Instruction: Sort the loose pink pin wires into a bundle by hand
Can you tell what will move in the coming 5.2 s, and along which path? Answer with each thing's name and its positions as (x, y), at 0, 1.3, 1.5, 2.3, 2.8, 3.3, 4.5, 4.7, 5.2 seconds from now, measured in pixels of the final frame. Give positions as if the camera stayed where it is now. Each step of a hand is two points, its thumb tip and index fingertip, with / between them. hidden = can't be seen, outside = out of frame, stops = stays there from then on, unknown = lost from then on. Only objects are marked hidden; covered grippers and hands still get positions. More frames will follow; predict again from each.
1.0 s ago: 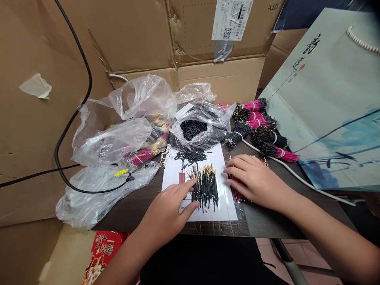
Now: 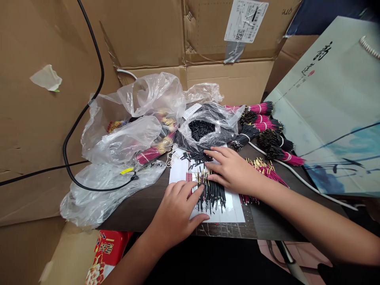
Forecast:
clear plastic bag of wire bundles: (132, 123) (132, 123) (132, 123) (132, 123) (132, 123) (132, 123) (134, 124) (135, 125) (136, 136)
left hand: (210, 216)/(204, 189) (212, 217)/(206, 174) (213, 217)/(205, 175) (214, 216)/(210, 172) (212, 217)/(192, 190) (206, 208)/(200, 198) (138, 149)/(131, 131) (136, 156)/(137, 143) (137, 179)/(136, 183)
right hand: (208, 177)/(206, 166) (222, 174)/(214, 167) (223, 175)/(213, 168) (293, 174)/(286, 167) (279, 180)/(274, 174) (255, 179)/(248, 172) (160, 136)/(146, 131) (168, 155)/(157, 156) (153, 135)/(149, 140)

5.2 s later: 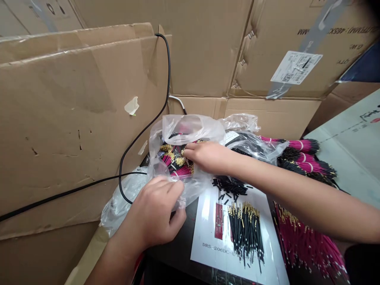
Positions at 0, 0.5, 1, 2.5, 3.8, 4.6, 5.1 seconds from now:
bundle of pink and black pin wires: hidden hidden hidden hidden hidden (224, 130) (286, 201)
clear plastic bag of wire bundles: (181, 157) (177, 159) (174, 157) (169, 160) (165, 157) (172, 149) (174, 155)
white rubber band: hidden hidden hidden hidden hidden (229, 131) (289, 206)
left hand: (180, 203)/(178, 206) (188, 199)/(170, 203) (169, 192)/(161, 204) (176, 190)/(175, 189) (172, 181)/(167, 184) (215, 187)/(217, 174) (193, 166)/(197, 153)
right hand: (195, 157)/(189, 161) (185, 154)/(180, 156) (169, 160)/(155, 157) unknown

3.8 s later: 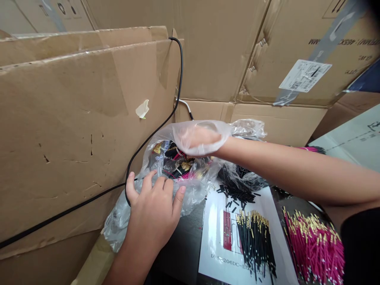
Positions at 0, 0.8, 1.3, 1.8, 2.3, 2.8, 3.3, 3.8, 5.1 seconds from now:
bundle of pink and black pin wires: hidden (239, 137) (303, 212) (329, 258) (301, 247) (273, 234) (275, 230) (295, 218) (272, 223)
clear plastic bag of wire bundles: (175, 162) (183, 154) (180, 157) (175, 158) stops
white rubber band: hidden (244, 138) (307, 217) (330, 260) (307, 252) (290, 246) (273, 228) (305, 223) (273, 227)
left hand: (181, 188)/(175, 190) (225, 195)/(225, 180) (201, 171)/(204, 157) (312, 251)/(294, 218) (342, 259)/(332, 264) (263, 222)/(257, 217) (298, 261)/(275, 205) (328, 252)/(311, 231) (284, 211)/(281, 212)
right hand: (188, 150)/(184, 146) (245, 153)/(253, 149) (298, 230)/(297, 233) (341, 284)/(319, 282) outside/(279, 252) (283, 266)/(282, 217) (283, 238)/(277, 222) (296, 232)/(299, 215) (286, 235)/(282, 229)

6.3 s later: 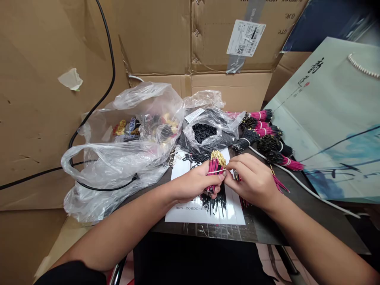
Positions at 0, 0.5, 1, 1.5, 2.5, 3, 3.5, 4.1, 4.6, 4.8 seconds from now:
bundle of pink and black pin wires: (214, 173) (212, 173) (209, 165) (209, 175) (230, 198) (238, 197) (251, 168) (252, 164) stops
white rubber band: (216, 172) (219, 179) (213, 178) (209, 177) (234, 193) (238, 198) (223, 182) hidden hidden hidden
left hand: (233, 177)/(221, 173) (228, 180)/(220, 175) (218, 173)/(215, 160) (212, 167)/(221, 155) (226, 188)/(227, 190) (225, 199)/(226, 203) (215, 181)/(219, 186) (168, 151)/(168, 155) (166, 191)/(174, 181) (168, 257)/(161, 278)
right hand: (228, 170)/(224, 172) (225, 182)/(224, 185) (222, 172)/(215, 158) (209, 157)/(216, 161) (231, 180)/(232, 182) (234, 179)/(239, 185) (251, 160)/(251, 165) (249, 158)/(255, 163) (250, 160)/(252, 162) (250, 160)/(251, 161)

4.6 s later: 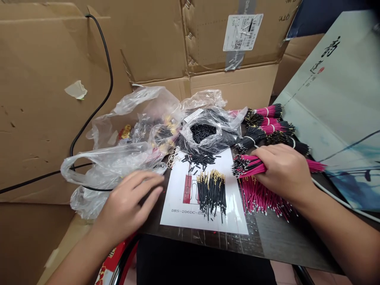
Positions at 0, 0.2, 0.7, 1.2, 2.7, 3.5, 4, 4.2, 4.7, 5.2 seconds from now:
bundle of pink and black pin wires: (254, 165) (255, 163) (250, 169) (235, 184) (216, 168) (213, 166) (210, 163) (210, 163) (208, 161) (204, 157)
a few pink pin wires: hidden hidden hidden hidden hidden hidden (221, 176) (220, 176) (226, 175) (230, 189)
left hand: (157, 191)/(166, 182) (160, 262)/(152, 284) (194, 237)/(200, 231) (183, 200)/(193, 191) unknown
right hand: (251, 160)/(254, 162) (251, 160)/(252, 161) (248, 162)/(251, 167) (232, 165)/(239, 171) (219, 171)/(232, 184) (222, 169)/(231, 182) (223, 170)/(226, 175) (223, 172)/(224, 172) (228, 170)/(234, 173) (229, 180)/(239, 186)

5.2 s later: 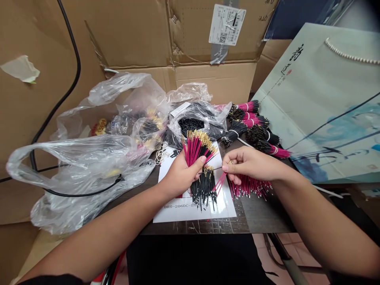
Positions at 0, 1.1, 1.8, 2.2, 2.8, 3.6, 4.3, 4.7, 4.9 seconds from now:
a few pink pin wires: (221, 180) (232, 166) hidden hidden hidden hidden hidden hidden hidden
left hand: (211, 156)/(203, 155) (204, 150)/(198, 152) (207, 151)/(199, 152) (207, 151)/(199, 152) (207, 151)/(198, 152) (209, 156)/(202, 158) (214, 161)/(209, 166) (212, 160)/(208, 165) (213, 159)/(208, 160)
right hand: (221, 172)/(229, 176) (226, 163)/(238, 163) (227, 183)/(226, 182) (254, 174)/(251, 171) (258, 174)/(262, 171) (262, 171)/(266, 170) (258, 162)/(256, 156) (218, 161)/(221, 167) (219, 157)/(220, 162)

